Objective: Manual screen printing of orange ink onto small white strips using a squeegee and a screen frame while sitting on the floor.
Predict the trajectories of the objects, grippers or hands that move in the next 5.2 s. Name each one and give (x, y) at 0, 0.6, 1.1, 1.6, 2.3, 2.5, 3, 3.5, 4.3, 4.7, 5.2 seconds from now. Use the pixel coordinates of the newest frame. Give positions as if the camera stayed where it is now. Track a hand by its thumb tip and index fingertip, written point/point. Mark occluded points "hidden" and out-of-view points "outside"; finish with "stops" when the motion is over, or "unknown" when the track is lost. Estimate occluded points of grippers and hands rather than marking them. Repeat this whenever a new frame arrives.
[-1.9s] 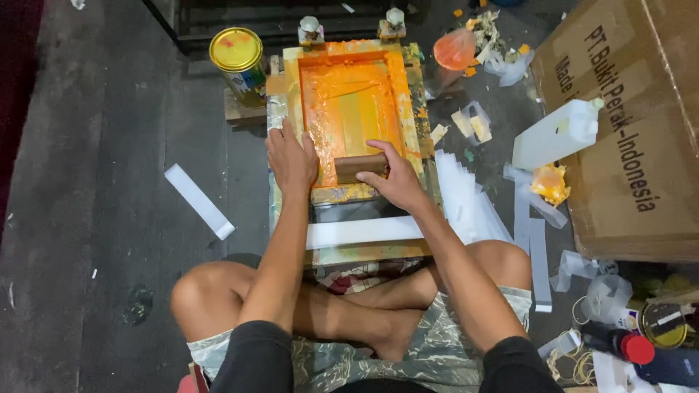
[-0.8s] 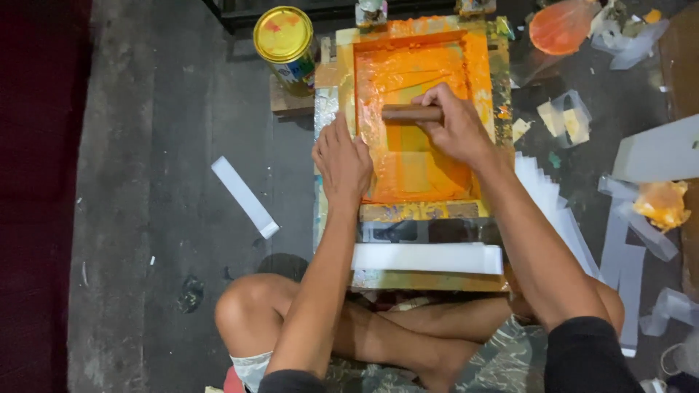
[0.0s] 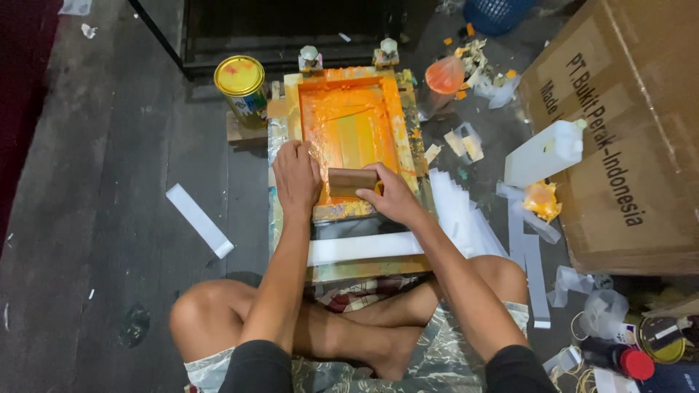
wooden squeegee: (353, 181) (354, 177) (343, 149) (345, 150) (347, 168) (342, 147) (341, 110) (350, 185) (341, 115) (345, 153) (352, 190)
left hand: (311, 157)/(309, 146) (323, 168)/(315, 151) (305, 155)/(292, 132) (305, 146)/(291, 123) (302, 149)/(290, 128) stops
right hand: (359, 192)/(362, 176) (362, 188)/(364, 174) (352, 160)/(353, 145) (353, 156)/(351, 139) (357, 176)/(355, 159) (351, 155)/(349, 135) (347, 117)/(347, 106) (362, 188)/(358, 176) (347, 127)/(344, 113) (353, 162)/(346, 147) (360, 199)/(355, 184)

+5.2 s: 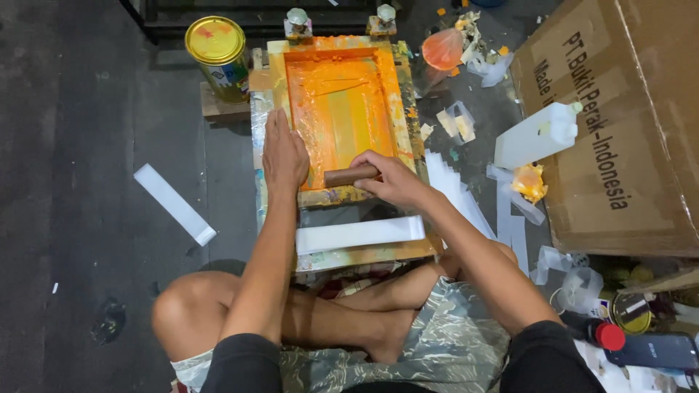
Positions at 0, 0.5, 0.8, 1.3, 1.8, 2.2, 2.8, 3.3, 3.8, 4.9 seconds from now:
wooden squeegee: (351, 176) (340, 122) (333, 89) (347, 135) (351, 165) (338, 103) (348, 153) (343, 151) (337, 93) (394, 150)
right hand: (360, 185)/(354, 169) (347, 137)/(343, 115) (343, 99)/(342, 82) (357, 139)/(352, 125) (359, 172)/(355, 155) (349, 109)/(344, 88) (351, 158)/(351, 143) (350, 157)/(346, 136) (346, 101)/(345, 81) (398, 160)/(411, 142)

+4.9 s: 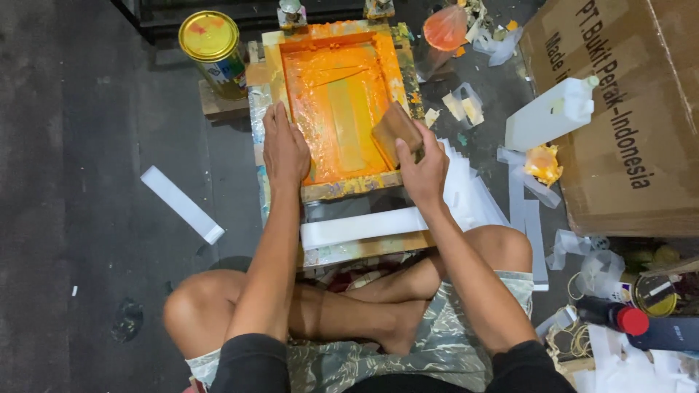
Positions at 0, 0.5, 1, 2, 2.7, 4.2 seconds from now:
wooden screen frame with orange ink: (340, 109) (340, 109) (340, 109) (339, 100) (347, 59) (341, 96)
left hand: (292, 126)/(280, 103) (292, 129)/(281, 106) (295, 135)/(283, 110) (319, 195)/(280, 145) (299, 125)/(239, 85) (314, 189)/(263, 147)
right hand: (400, 144)/(413, 124) (398, 141)/(419, 121) (403, 149)/(419, 114) (392, 174)/(393, 167) (380, 193)/(378, 186) (409, 146)/(402, 132)

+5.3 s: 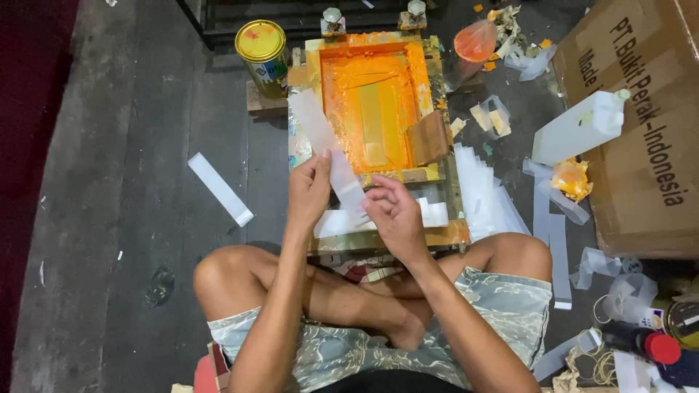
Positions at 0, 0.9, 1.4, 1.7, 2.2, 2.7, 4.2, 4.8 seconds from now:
translucent white strip: (328, 150) (220, 185) (207, 185) (218, 185) stops
translucent white strip: hidden hidden hidden hidden hidden hidden (396, 190) (379, 172)
left hand: (324, 151)/(333, 182) (209, 210)/(208, 208) (208, 196)/(208, 194) (264, 185)/(270, 183) (351, 217)/(351, 204) (350, 211)/(343, 208) (358, 226)/(359, 196) (381, 197)/(372, 165)
right hand: (365, 205)/(372, 178) (241, 195)/(238, 190) (232, 187)/(232, 189) (289, 185)/(284, 181) (376, 208)/(379, 194) (377, 207)/(384, 192) (412, 225)/(431, 209) (378, 221)/(410, 194)

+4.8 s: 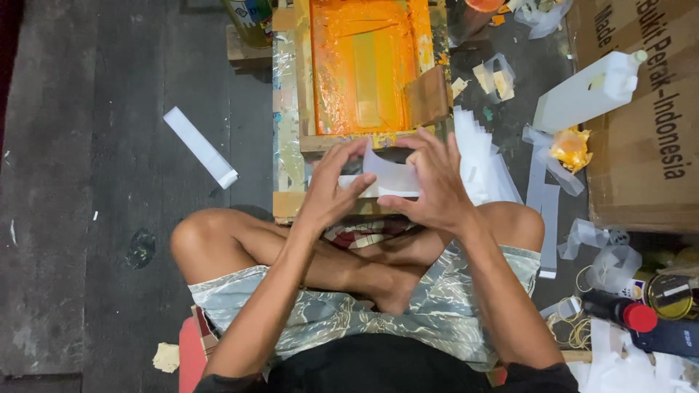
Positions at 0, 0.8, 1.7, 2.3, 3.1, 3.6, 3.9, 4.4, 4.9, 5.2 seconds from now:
wooden screen frame with orange ink: (366, 63) (366, 63) (361, 67) (364, 18) (366, 9) (362, 17) (364, 54) (363, 75) stops
stack of white strips: (380, 188) (380, 188) (380, 188) (380, 188) (380, 188) (380, 188) (358, 198) (371, 203) (376, 205) (376, 210)
translucent white strip: (388, 171) (335, 188) (375, 184) (343, 119) (342, 98) (349, 127) (349, 127) hidden hidden hidden
left hand: (377, 175)/(369, 138) (317, 128)/(317, 127) (314, 150)/(294, 128) (297, 74)/(275, 51) (298, 68)/(278, 47) (298, 82)/(276, 60) (311, 138)/(286, 118) (318, 159)/(300, 140) (351, 227)/(358, 188) (352, 224)/(357, 194)
right hand: (373, 201)/(408, 173) (392, 193)/(389, 173) (444, 183)/(431, 176) (387, 147)/(385, 131) (381, 152)/(372, 135) (380, 164)/(376, 156) (385, 203)/(387, 178) (394, 209)/(389, 179) (394, 215)/(384, 185) (393, 221)/(384, 187)

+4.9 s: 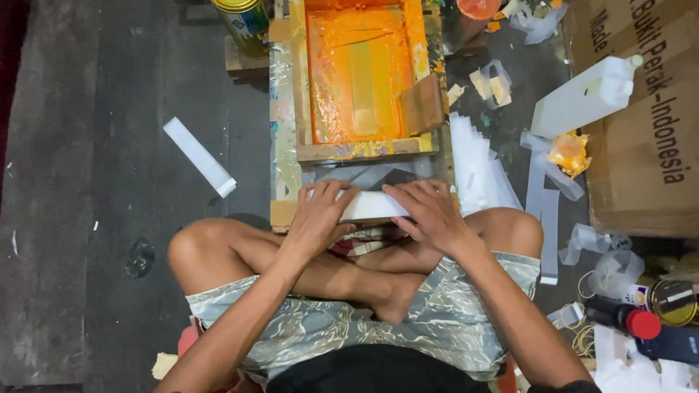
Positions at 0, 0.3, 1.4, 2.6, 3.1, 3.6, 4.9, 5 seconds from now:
wooden squeegee: (424, 105) (424, 105) (424, 105) (412, 106) (368, 47) (344, 45) (366, 134) (363, 132)
stack of white strips: (371, 204) (373, 208) (378, 203) (370, 219) stops
left hand: (351, 230)/(357, 190) (352, 227)/(356, 196) (354, 221)/(351, 189) (315, 118)/(299, 102) (326, 90)/(311, 72) (340, 102)/(335, 74) (353, 147)/(344, 144) (351, 152)/(348, 135)
right hand: (393, 216)/(383, 187) (392, 222)/(383, 189) (398, 220)/(401, 181) (412, 125)/(442, 110) (394, 90)/(391, 76) (368, 92)/(362, 78) (377, 143)/(381, 123) (382, 145)/(384, 114)

